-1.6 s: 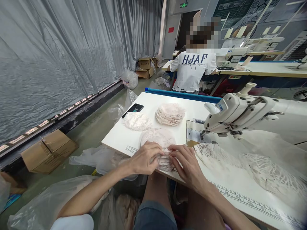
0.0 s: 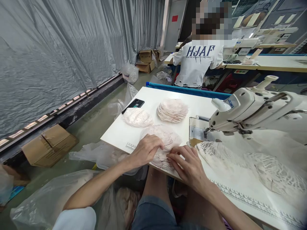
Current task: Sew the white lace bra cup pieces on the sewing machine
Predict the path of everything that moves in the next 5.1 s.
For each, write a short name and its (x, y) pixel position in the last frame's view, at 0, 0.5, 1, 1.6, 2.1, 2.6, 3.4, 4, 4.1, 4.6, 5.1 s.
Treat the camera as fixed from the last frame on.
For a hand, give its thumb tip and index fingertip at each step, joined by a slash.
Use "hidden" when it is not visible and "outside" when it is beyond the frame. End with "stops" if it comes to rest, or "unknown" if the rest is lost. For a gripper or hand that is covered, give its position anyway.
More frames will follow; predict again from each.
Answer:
left hand: (158, 145)/(163, 151) (166, 155)/(165, 150) (163, 146)/(168, 151) (169, 148)/(168, 150) (161, 143)/(164, 150) (161, 147)/(166, 151) (163, 147)/(167, 150) (162, 146)/(170, 138) (162, 146)/(168, 140) (160, 142)/(163, 136) (160, 142)/(166, 138)
right hand: (172, 157)/(168, 157) (173, 151)/(170, 151) (172, 159)/(170, 158) (177, 151)/(172, 149) (173, 156)/(167, 157) (174, 153)/(169, 155) (173, 157)/(170, 159) (172, 165)/(170, 163) (171, 166)/(170, 164) (174, 155)/(169, 156) (174, 150)/(169, 150)

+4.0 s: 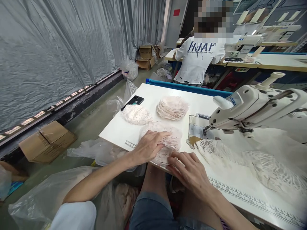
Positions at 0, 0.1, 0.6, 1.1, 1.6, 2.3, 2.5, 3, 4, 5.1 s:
left hand: (162, 143)/(170, 135) (162, 143)/(168, 137) (159, 139)/(163, 134) (160, 139)/(166, 135) (163, 143)/(167, 134) (166, 146)/(169, 135) (165, 146)/(169, 135) (165, 145)/(169, 135) (164, 145)/(169, 136) (174, 156)/(171, 133)
right hand: (172, 162)/(169, 160) (171, 163)/(169, 161) (174, 153)/(168, 153) (174, 147)/(169, 147) (173, 153)/(172, 149) (175, 153)/(171, 155) (175, 152)/(172, 156) (174, 155)/(172, 157) (174, 155)/(173, 159) (173, 151)/(172, 154)

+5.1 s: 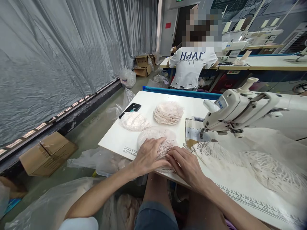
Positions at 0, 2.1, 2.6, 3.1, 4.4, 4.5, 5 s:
large stack of pale pink fabric cup pieces: (158, 144) (172, 147) (172, 147) (172, 147) (173, 150) stops
small stack of pale pink fabric cup pieces: hidden (133, 134) (148, 80) (149, 98) stops
left hand: (170, 161)/(166, 138) (123, 141)/(129, 129) (143, 81)/(146, 71) (156, 104)/(160, 100) (173, 165)/(180, 171) (173, 167)/(181, 171) (174, 159)/(175, 160)

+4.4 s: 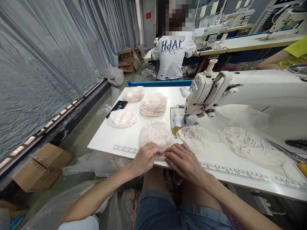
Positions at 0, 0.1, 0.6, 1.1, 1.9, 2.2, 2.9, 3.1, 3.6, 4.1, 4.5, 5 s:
large stack of pale pink fabric cup pieces: (156, 138) (157, 138) (157, 138) (156, 137) (156, 136) (157, 133) (156, 134) (156, 134) (156, 135) (158, 135) (153, 140) (169, 138)
left hand: (157, 151)/(164, 156) (158, 153)/(165, 155) (158, 147)/(160, 147) (156, 152)/(164, 153) (158, 143)/(159, 146) (158, 141)/(159, 144) (161, 152)/(163, 147) (157, 149)/(163, 149) (157, 150)/(164, 149) (158, 155)/(163, 155) (149, 159)/(159, 155) (174, 154)/(175, 152)
right hand: (168, 157)/(166, 159) (167, 155)/(166, 157) (168, 157)/(166, 154) (168, 154)/(166, 157) (167, 152)/(165, 156) (167, 148)/(166, 152) (169, 145)/(165, 147) (169, 147)/(165, 149) (169, 152)/(171, 151) (168, 156)/(169, 156) (186, 163)/(185, 164) unknown

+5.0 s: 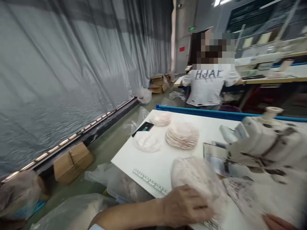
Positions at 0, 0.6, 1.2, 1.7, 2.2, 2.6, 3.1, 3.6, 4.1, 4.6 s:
large stack of pale pink fabric cup pieces: (198, 185) (198, 177) stops
stack of white lace cup pieces: (148, 142) (147, 151) (144, 158) stops
left hand: (206, 215)/(208, 213) (150, 157)/(150, 160) (145, 163)/(146, 171) (151, 170)/(151, 164) (145, 159)/(148, 161) (150, 171)/(153, 168) (149, 162)/(149, 168) (152, 173)/(152, 167) (149, 162)/(150, 166) (149, 161)/(149, 167)

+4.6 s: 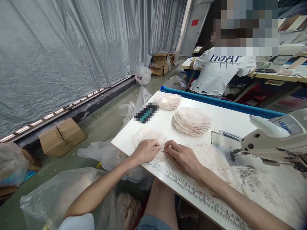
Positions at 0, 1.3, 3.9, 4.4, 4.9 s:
small stack of pale pink fabric cup pieces: (168, 101) (168, 101) (200, 88) (211, 126) (205, 124)
left hand: (160, 146)/(159, 151) (161, 148)/(158, 151) (194, 96)/(195, 92) (204, 142)/(212, 126) (198, 140)/(209, 125)

